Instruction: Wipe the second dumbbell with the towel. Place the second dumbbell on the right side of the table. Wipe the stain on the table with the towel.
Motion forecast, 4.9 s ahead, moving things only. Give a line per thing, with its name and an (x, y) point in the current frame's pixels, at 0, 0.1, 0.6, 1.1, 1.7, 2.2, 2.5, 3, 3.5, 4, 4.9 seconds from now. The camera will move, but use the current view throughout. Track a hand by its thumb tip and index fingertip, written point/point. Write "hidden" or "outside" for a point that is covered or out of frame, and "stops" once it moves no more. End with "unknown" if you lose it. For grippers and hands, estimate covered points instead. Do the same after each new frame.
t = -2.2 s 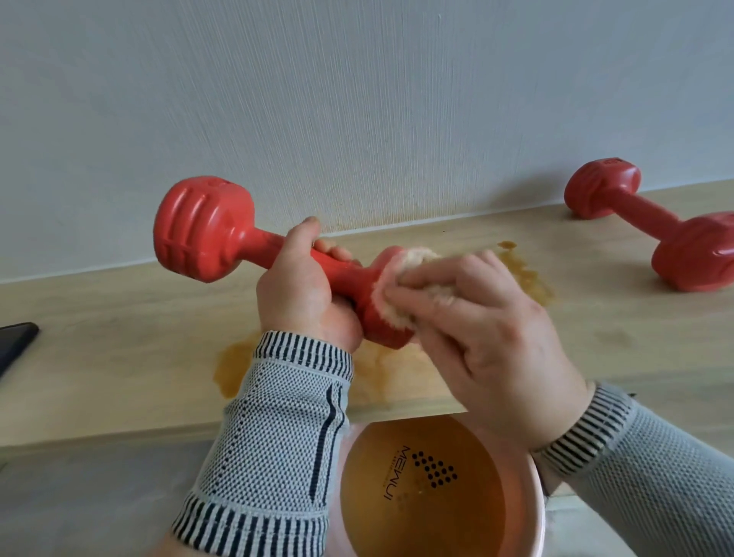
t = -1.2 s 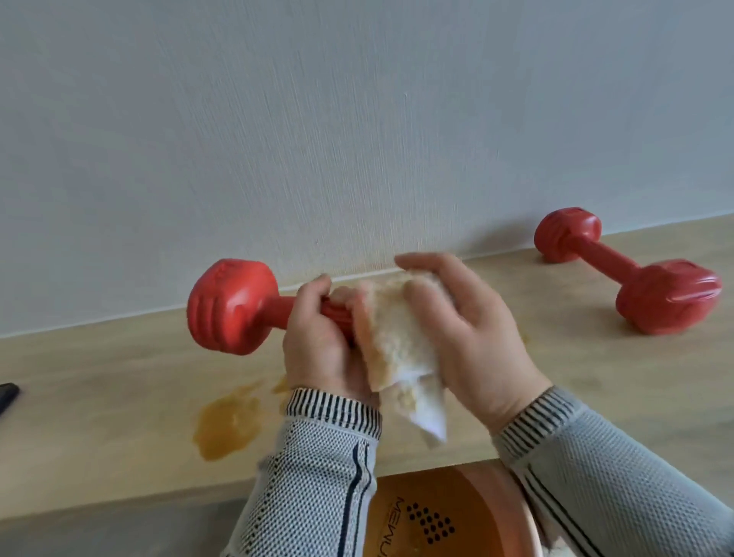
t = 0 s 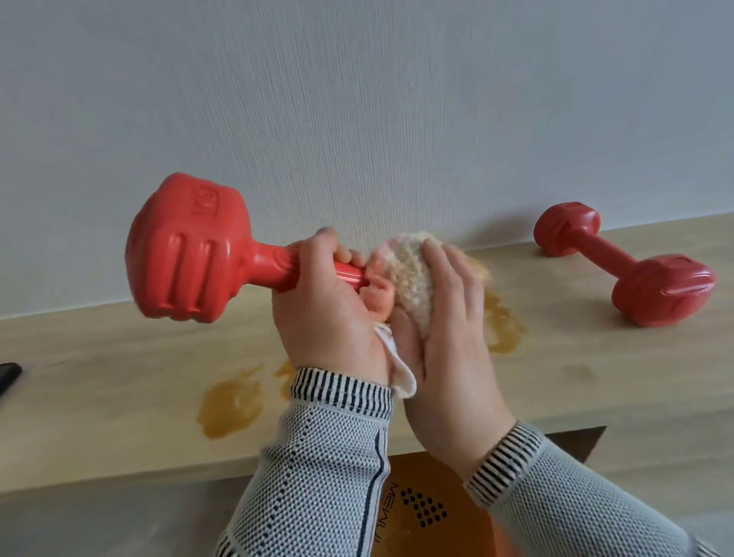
red dumbbell: (304, 269) (306, 280) (347, 311) (461, 237) (469, 245) (419, 323) (401, 311) (432, 289) (548, 258) (539, 270) (546, 259)
white and pink towel: (404, 287) (418, 282) (421, 401) (411, 334) (432, 232) (503, 241) (476, 139) (573, 234) (696, 295) (689, 310) (469, 342)
left hand: (342, 237)/(343, 261) (333, 233)/(337, 265) (388, 282)/(381, 301) (383, 264)/(394, 301) (468, 332)/(429, 307) (498, 331)/(468, 317) (408, 316)/(403, 311) (462, 286)/(453, 289) (568, 256)/(561, 253) (566, 255)/(530, 268) (390, 309)/(408, 291)
right hand: (388, 305)/(412, 239) (390, 308)/(436, 232) (383, 412)/(376, 354) (410, 256)/(403, 283) (418, 152)/(410, 182) (516, 233)/(516, 171) (393, 216)/(394, 229) (531, 124)/(521, 148) (657, 236)/(659, 237) (634, 248)/(656, 264) (473, 317)/(472, 310)

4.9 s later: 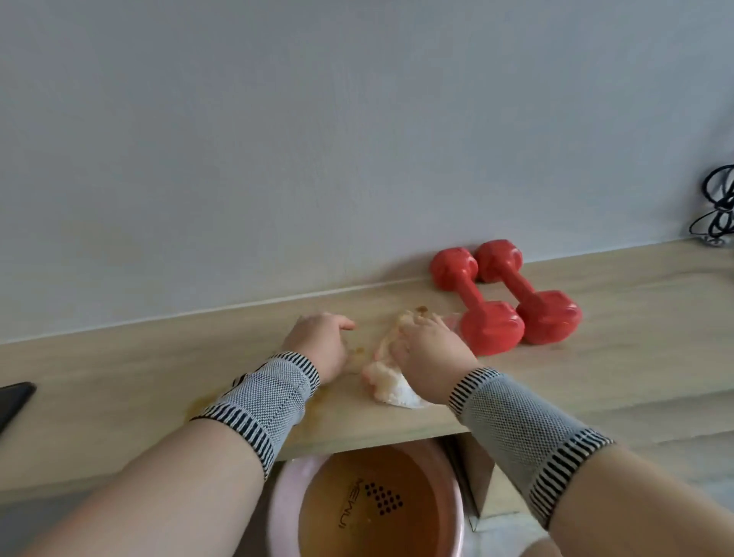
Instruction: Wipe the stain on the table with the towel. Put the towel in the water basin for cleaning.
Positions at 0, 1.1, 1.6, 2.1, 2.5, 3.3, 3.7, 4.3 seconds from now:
white and pink towel: (393, 365) (196, 404) (335, 379) (285, 416) (331, 510) (368, 529) (366, 528) (366, 538)
left hand: (337, 338)/(354, 322) (136, 390)/(145, 369) (261, 404)/(260, 374) (189, 429)/(207, 433) (283, 500)/(295, 518) (346, 520)/(334, 514) (351, 514)/(348, 529) (343, 516)/(341, 523)
right hand: (394, 347)/(400, 338) (139, 424)/(150, 385) (342, 359)/(334, 345) (250, 445)/(261, 390) outside/(294, 512) (385, 537)/(392, 539) (384, 528)/(381, 525) (377, 543)/(384, 537)

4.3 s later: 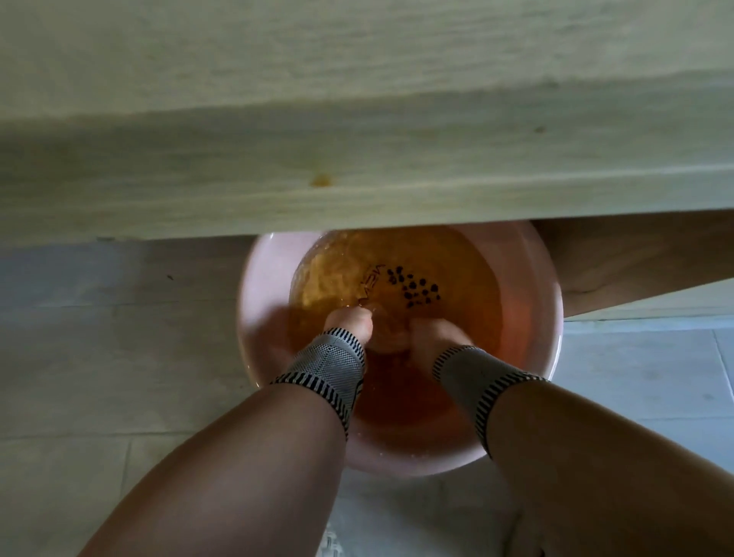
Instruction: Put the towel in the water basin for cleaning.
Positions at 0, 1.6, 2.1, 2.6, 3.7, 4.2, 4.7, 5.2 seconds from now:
white and pink towel: (390, 333) (380, 323) (383, 326) (397, 319) (420, 323) hidden hidden hidden
left hand: (359, 308)/(354, 312) (385, 319)/(368, 311) (384, 301)/(390, 315) (388, 295)/(401, 320) (447, 346)/(446, 348) (405, 311)/(399, 324) (431, 368)/(419, 359) (408, 292)/(407, 308)
right hand: (406, 342)/(414, 332) (379, 276)/(374, 320) (389, 292)/(384, 303) (413, 319)/(404, 314) (432, 308)/(402, 245) (424, 321)/(422, 314) (409, 308)/(387, 263) (432, 303)/(441, 308)

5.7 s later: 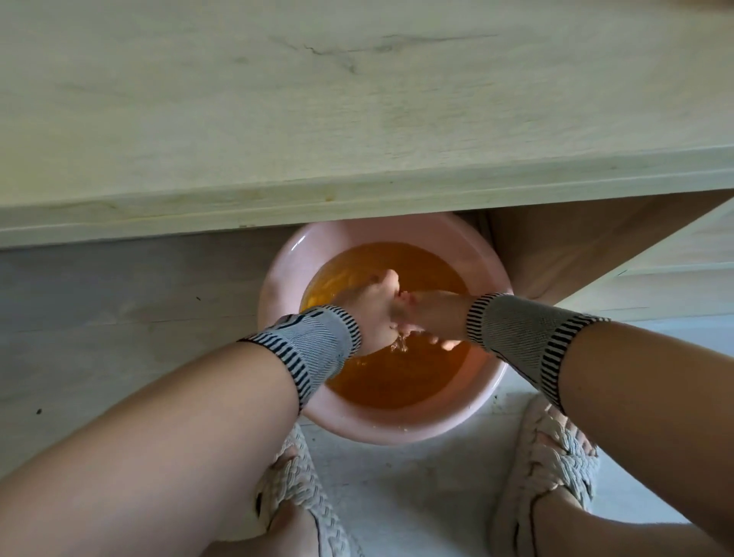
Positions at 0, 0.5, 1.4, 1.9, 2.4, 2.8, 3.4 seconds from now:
white and pink towel: (401, 312) (408, 301) (400, 336) (397, 338) (422, 333) (452, 339) (478, 345)
left hand: (401, 321)/(396, 294) (420, 278)/(407, 282) (400, 236)/(402, 276) (380, 281)/(395, 254) (290, 300)/(283, 301) (344, 306)/(352, 315) (486, 328)/(486, 327)
right hand: (393, 324)/(394, 329) (419, 264)/(428, 307) (427, 293)/(428, 315) (463, 307)/(429, 378) (536, 325)/(531, 322) (566, 316)/(556, 320) (524, 317)/(500, 275)

